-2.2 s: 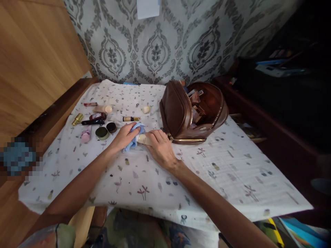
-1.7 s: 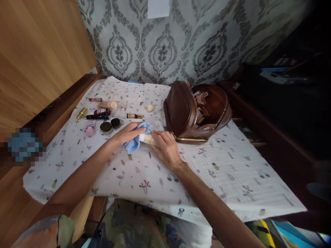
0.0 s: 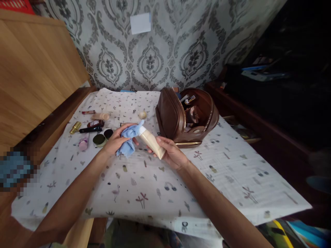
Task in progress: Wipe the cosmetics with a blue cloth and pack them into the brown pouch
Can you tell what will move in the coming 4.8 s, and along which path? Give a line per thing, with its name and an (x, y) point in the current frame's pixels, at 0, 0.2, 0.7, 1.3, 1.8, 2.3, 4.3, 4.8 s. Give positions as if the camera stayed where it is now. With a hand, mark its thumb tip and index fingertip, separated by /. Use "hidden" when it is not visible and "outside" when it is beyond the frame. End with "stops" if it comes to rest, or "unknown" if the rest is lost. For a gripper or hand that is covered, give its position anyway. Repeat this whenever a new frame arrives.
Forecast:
blue cloth: (128, 141) (127, 141) (134, 150) (133, 148) (128, 138) (131, 144) (189, 98) (188, 106)
cream tube with white cap: (152, 143) (152, 140) (147, 140) (150, 138) (148, 140) (150, 141) (208, 107) (215, 102)
brown leather pouch: (186, 117) (186, 117) (186, 117) (186, 117) (186, 117) (186, 117) (186, 117) (190, 123)
left hand: (135, 137)/(137, 126) (135, 133)/(135, 129) (143, 138)/(141, 134) (144, 136)/(138, 140) (132, 128)/(133, 124) (140, 133)/(140, 131) (193, 99)/(198, 97) (200, 127)/(199, 128)
right hand: (156, 138)/(152, 141) (157, 137)/(154, 137) (149, 145)/(146, 139) (152, 143)/(149, 136) (152, 144)/(148, 136) (150, 144)/(149, 137) (225, 104)/(221, 111) (238, 99)/(233, 110)

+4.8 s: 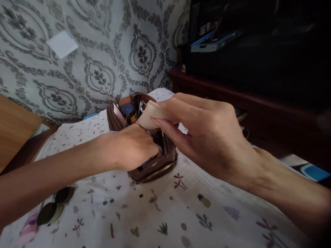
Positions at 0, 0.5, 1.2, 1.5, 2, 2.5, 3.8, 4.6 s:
blue cloth: (125, 133) (131, 141) (125, 135) (121, 132) (116, 129) (111, 132) (98, 135) (106, 128)
cream tube with white cap: (152, 116) (161, 113) (135, 133) (130, 145) (131, 141) (132, 144) stops
left hand: (152, 154)/(148, 159) (132, 139)/(128, 138) (115, 132)/(113, 137) (115, 131)/(114, 133) (113, 131)/(111, 134) (115, 128)/(119, 130) (114, 132)/(116, 130) (121, 118)/(125, 112)
right hand: (160, 115)/(168, 130) (174, 112)/(185, 128) (136, 133)/(144, 138) (137, 138)/(138, 143) (139, 137)/(134, 138) (127, 122)/(126, 124) (133, 133)/(129, 130) (133, 134)/(130, 131)

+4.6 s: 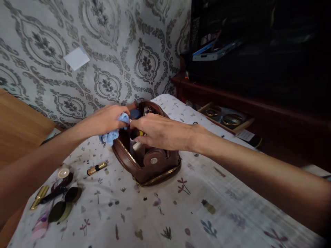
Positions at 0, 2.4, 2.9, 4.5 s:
blue cloth: (113, 133) hidden (112, 224) (96, 171)
brown leather pouch: (147, 148) (151, 140) (147, 141) (145, 142)
right hand: (138, 139)/(134, 136) (176, 181)/(157, 173) (163, 182)/(148, 178) (103, 201)/(105, 187)

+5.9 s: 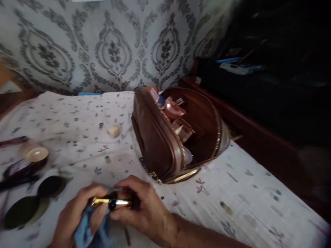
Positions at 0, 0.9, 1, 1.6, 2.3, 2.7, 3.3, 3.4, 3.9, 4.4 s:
blue cloth: (92, 227) (90, 241) (88, 241) (89, 244) (88, 246) (88, 246) (84, 247) outside outside outside
small dark bottle with gold cap: (116, 201) (116, 194) (114, 198) (116, 196) (114, 198) (110, 201) (114, 201) (113, 201) (110, 204) (113, 202)
left hand: (103, 202)/(103, 196) (89, 199)/(95, 193) (89, 196)/(93, 198) (90, 199)/(91, 204) (91, 200)/(96, 196) (94, 206)/(98, 194) (90, 204)/(89, 208) (89, 204)/(90, 207) (92, 210)/(98, 199) (88, 208)/(95, 200)
right hand: (104, 221)/(111, 191) (112, 210)/(114, 189) (110, 216)/(113, 193) (113, 208)/(115, 185) (113, 213)/(117, 198) (115, 209)/(123, 207) (115, 212)/(115, 196) (114, 213)/(115, 194) (116, 209)/(127, 212) (112, 217)/(118, 201)

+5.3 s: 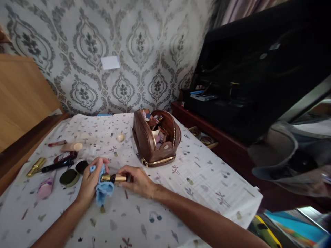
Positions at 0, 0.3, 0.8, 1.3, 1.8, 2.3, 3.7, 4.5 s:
blue cloth: (103, 187) (109, 187) (119, 199) (123, 187) (134, 178) (164, 169) (164, 174) (163, 173)
small dark bottle with gold cap: (117, 178) (117, 167) (123, 173) (125, 164) (134, 156) (196, 135) hidden hidden
left hand: (104, 158)/(108, 163) (106, 159)/(112, 155) (118, 165)/(121, 165) (130, 157)/(125, 159) (138, 153)/(134, 149) (166, 164)/(172, 153) (165, 167)/(170, 153) (166, 166)/(170, 150)
right hand: (119, 186)/(116, 178) (118, 176)/(118, 171) (117, 183)/(115, 167) (122, 176)/(122, 167) (138, 159)/(137, 153) (188, 135)/(190, 125) (170, 138)/(170, 141) (172, 139)/(171, 142)

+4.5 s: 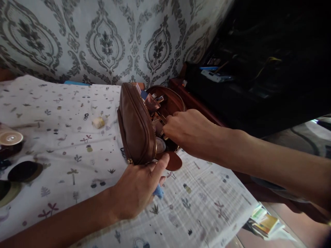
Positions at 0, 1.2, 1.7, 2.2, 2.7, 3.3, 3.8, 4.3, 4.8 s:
blue cloth: (158, 191) hidden (158, 190) (108, 199) (90, 171) (30, 151) (40, 148) outside outside
brown leather pouch: (150, 127) hidden (162, 127) (159, 128) (153, 130) stops
peach cosmetic tube: (9, 138) (9, 138) (9, 138) (9, 138) (9, 138) outside (51, 138) (37, 140) (37, 140)
right hand: (174, 134)/(173, 140) (195, 140)/(182, 144) (196, 154)/(177, 154) (185, 169)/(168, 158) (123, 212)/(117, 218) (68, 213)/(98, 207) (76, 210)/(100, 208) (75, 212)/(99, 209) (72, 214)/(96, 208)

